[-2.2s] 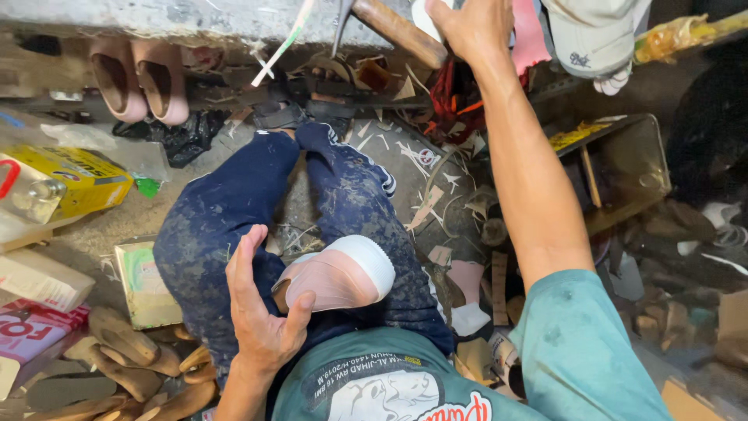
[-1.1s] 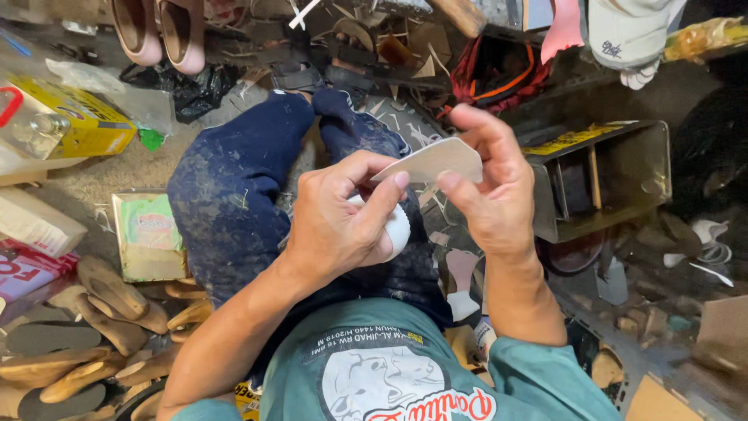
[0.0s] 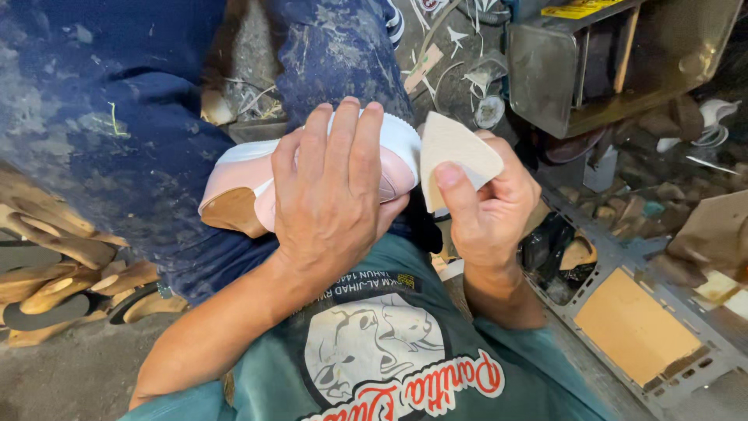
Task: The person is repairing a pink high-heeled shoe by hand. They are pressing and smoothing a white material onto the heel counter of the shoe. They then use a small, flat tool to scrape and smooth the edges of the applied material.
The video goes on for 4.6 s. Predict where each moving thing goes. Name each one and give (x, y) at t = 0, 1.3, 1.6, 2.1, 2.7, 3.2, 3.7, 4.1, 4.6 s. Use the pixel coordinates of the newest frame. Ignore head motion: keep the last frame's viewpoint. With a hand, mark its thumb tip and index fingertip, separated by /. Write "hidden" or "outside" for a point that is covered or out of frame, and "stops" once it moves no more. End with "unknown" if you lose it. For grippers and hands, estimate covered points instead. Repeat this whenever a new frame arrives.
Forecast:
flat pointed cream rubber piece: (456, 157) (445, 139) (452, 181) (446, 173) (464, 141) (424, 164) (440, 166) (460, 149) (471, 112)
left hand: (399, 185)/(371, 107) (396, 178)/(365, 103) (398, 183)/(366, 97) (401, 181)/(365, 95) (401, 178)/(364, 99) (396, 153)/(362, 96) (404, 176)/(365, 98) (400, 180)/(361, 101) (400, 182)/(362, 98)
right hand: (447, 166)/(454, 156) (431, 148)/(452, 152) (441, 178)/(460, 179) (429, 177)/(448, 183) (452, 147)/(476, 160) (416, 155)/(431, 169) (426, 170)/(448, 183) (443, 156)/(465, 167) (448, 124)/(475, 141)

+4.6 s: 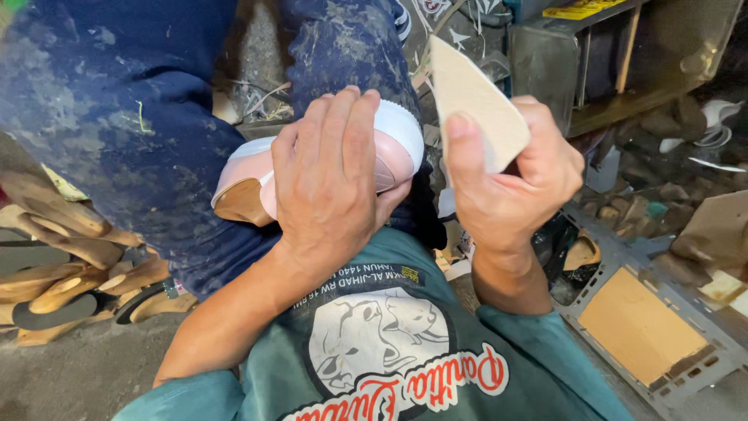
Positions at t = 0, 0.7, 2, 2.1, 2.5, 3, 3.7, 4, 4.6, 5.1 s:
pink shoe with white sole: (320, 161) (351, 148) (346, 133) (342, 134) (349, 150) (350, 156) (353, 161) (342, 166) (343, 174) (324, 177)
flat pointed cream rubber piece: (476, 108) (421, 176) (462, 79) (441, 81) (443, 98) (443, 112) (445, 114) (445, 115) (469, 107) (485, 182)
left hand: (405, 178)/(369, 96) (408, 164)/(347, 74) (390, 171)/(358, 94) (387, 174)/(356, 97) (390, 199)/(360, 148) (388, 210)/(353, 161) (387, 217)/(346, 168) (358, 205)/(335, 125) (378, 213)/(304, 108) (363, 218)/(344, 121)
right hand: (453, 120)/(479, 136) (441, 171)/(437, 170) (463, 91)/(452, 71) (447, 87)/(437, 64) (438, 111)/(430, 81) (437, 124)/(434, 91) (440, 128)/(436, 96) (440, 129)/(436, 93) (471, 117)/(455, 122) (484, 191)/(485, 172)

